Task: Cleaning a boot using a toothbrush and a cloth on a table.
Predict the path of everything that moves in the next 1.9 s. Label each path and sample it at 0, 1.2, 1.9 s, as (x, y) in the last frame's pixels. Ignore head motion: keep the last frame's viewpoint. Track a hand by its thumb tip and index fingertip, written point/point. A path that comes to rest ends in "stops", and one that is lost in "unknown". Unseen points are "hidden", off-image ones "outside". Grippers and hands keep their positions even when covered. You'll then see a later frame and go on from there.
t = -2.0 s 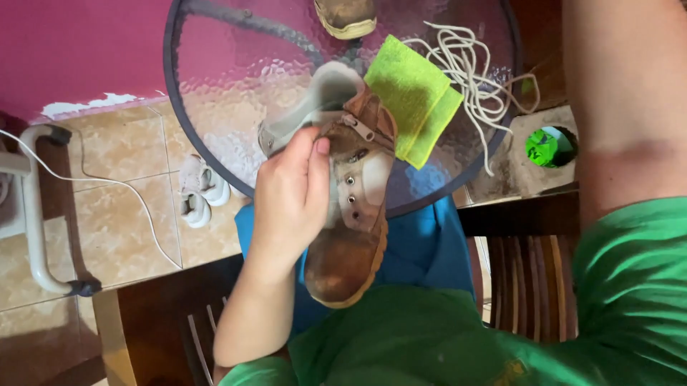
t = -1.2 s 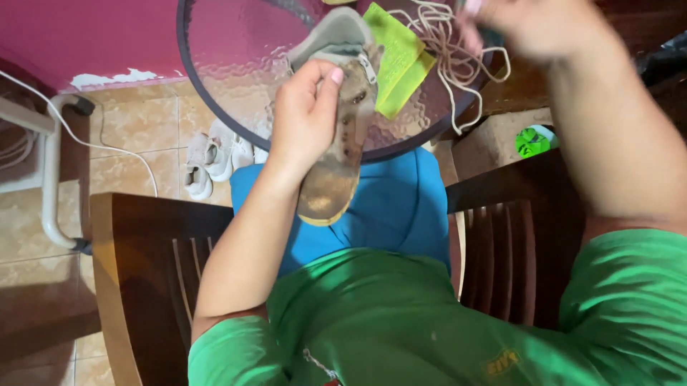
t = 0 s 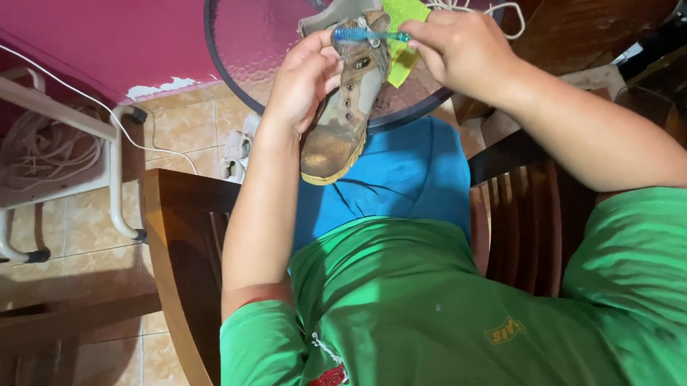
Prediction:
blue toothbrush: (378, 35) (378, 56) (384, 44)
left hand: (336, 57)/(343, 45) (330, 27)/(341, 35) (320, 31)/(328, 39)
right hand: (414, 45)/(400, 36) (413, 63)/(403, 57) (414, 53)/(412, 46)

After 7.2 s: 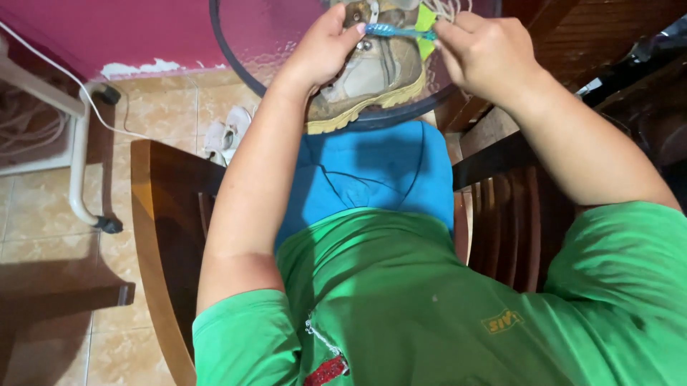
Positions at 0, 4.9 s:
tan boot with side zipper: (367, 70) outside
left hand: (363, 26)/(365, 17) (280, 58)/(275, 25)
right hand: (450, 29)/(446, 22) outside

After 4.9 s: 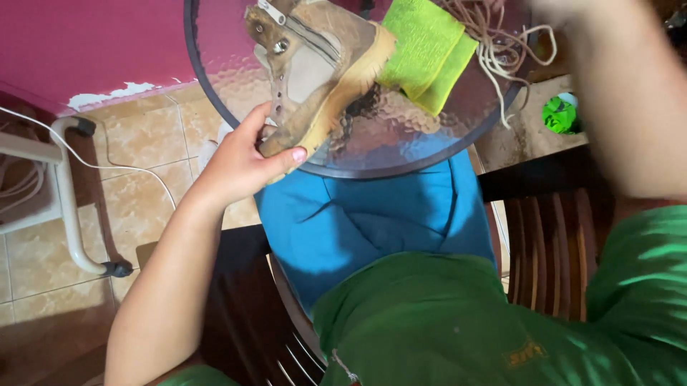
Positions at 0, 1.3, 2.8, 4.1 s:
tan boot with side zipper: (313, 70) (331, 147) (336, 187) (352, 193)
blue toothbrush: hidden (365, 137) (377, 163) (385, 154)
left hand: (302, 153)/(286, 103) (319, 215)/(283, 159) (351, 263)/(337, 223) (359, 274)/(347, 238)
right hand: outside/(473, 2) (406, 153)/(397, 134) (432, 183)/(397, 165) (425, 186)/(398, 162)

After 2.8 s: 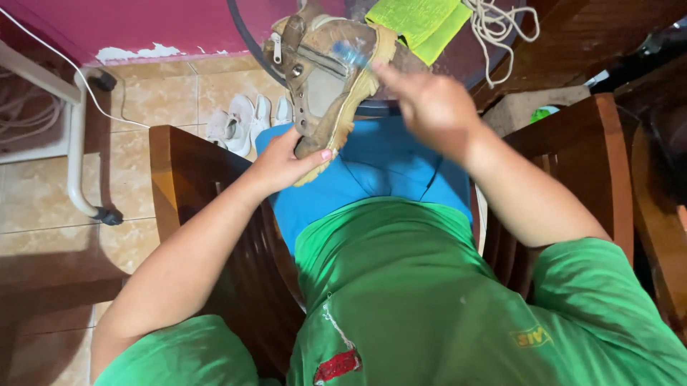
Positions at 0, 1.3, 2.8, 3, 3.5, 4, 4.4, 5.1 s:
tan boot with side zipper: (325, 80) (338, 84) (336, 89) (333, 82) (332, 83) (325, 81) (323, 86) (318, 82)
blue toothbrush: (363, 61) (370, 53) (359, 68) (391, 42) (373, 90) (398, 60) (370, 92) (355, 102)
left hand: (329, 151)/(322, 126) (334, 157)/(329, 137) (333, 157)/(328, 140) (330, 152)/(324, 137) (328, 153)/(320, 136) (318, 148)/(314, 129) (316, 150)/(314, 128) (314, 153)/(305, 130)
right hand: (409, 90)/(379, 63) (403, 93)/(381, 62) (406, 87)/(378, 62) (418, 82)/(398, 51) (409, 111)/(390, 90) (413, 99)/(406, 77) (401, 119)/(388, 94) (382, 133)/(367, 111)

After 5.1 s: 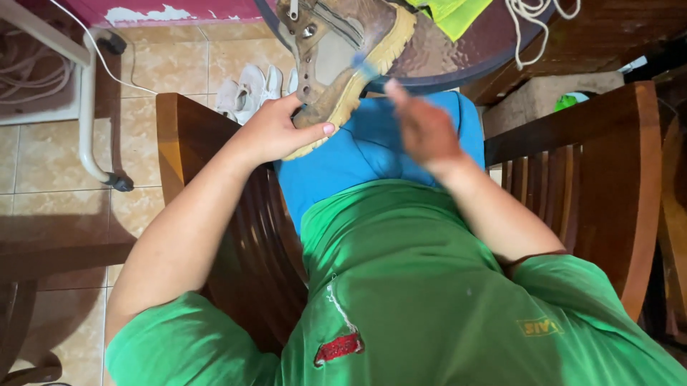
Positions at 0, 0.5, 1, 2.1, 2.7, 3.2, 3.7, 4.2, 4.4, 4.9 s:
tan boot with side zipper: (338, 54) (338, 52) (339, 53) (343, 58) (343, 59) (340, 60) (342, 59) (341, 66) (341, 61) (346, 69)
blue toothbrush: (376, 77) (338, 112) (335, 118) (423, 40) outside (372, 31) (402, 17) (386, 50) (405, 27) (402, 50)
left hand: (330, 130)/(321, 105) (332, 139)/(323, 106) (333, 140)/(322, 106) (325, 138)/(322, 109) (317, 140)/(315, 113) (319, 139)/(315, 117) (323, 139)/(312, 121) (323, 141)/(313, 123) (324, 139)/(308, 123) (327, 147)/(316, 123)
right hand: (402, 113)/(387, 88) (386, 131)/(360, 117) (386, 131)/(358, 119) (437, 78)/(433, 50) (435, 31)/(417, 1) (410, 59)/(397, 30) (436, 66)/(413, 31) (424, 86)/(401, 57) (434, 83)/(415, 44) (435, 95)/(417, 61)

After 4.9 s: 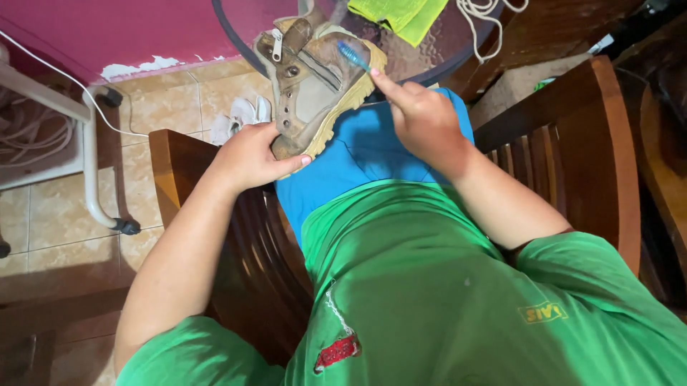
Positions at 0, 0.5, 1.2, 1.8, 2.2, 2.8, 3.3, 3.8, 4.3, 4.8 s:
blue toothbrush: (363, 64) (374, 77) (378, 51) (380, 53) (382, 50) (385, 52) (381, 66) (363, 70) (368, 59) (348, 76)
left hand: (307, 161)/(296, 141) (305, 165)/(291, 142) (306, 158)/(298, 134) (309, 157)/(294, 140) (313, 169)/(292, 147) (314, 171)/(294, 150) (315, 170)/(294, 150) stops
right hand: (400, 99)/(377, 72) (393, 100)/(389, 91) (398, 79)/(411, 95) (400, 79)/(410, 91) (400, 73)/(401, 84) (400, 74)/(407, 96) (391, 96)/(402, 109) (378, 102)/(383, 109) (380, 94)/(385, 98) (371, 109)/(369, 102)

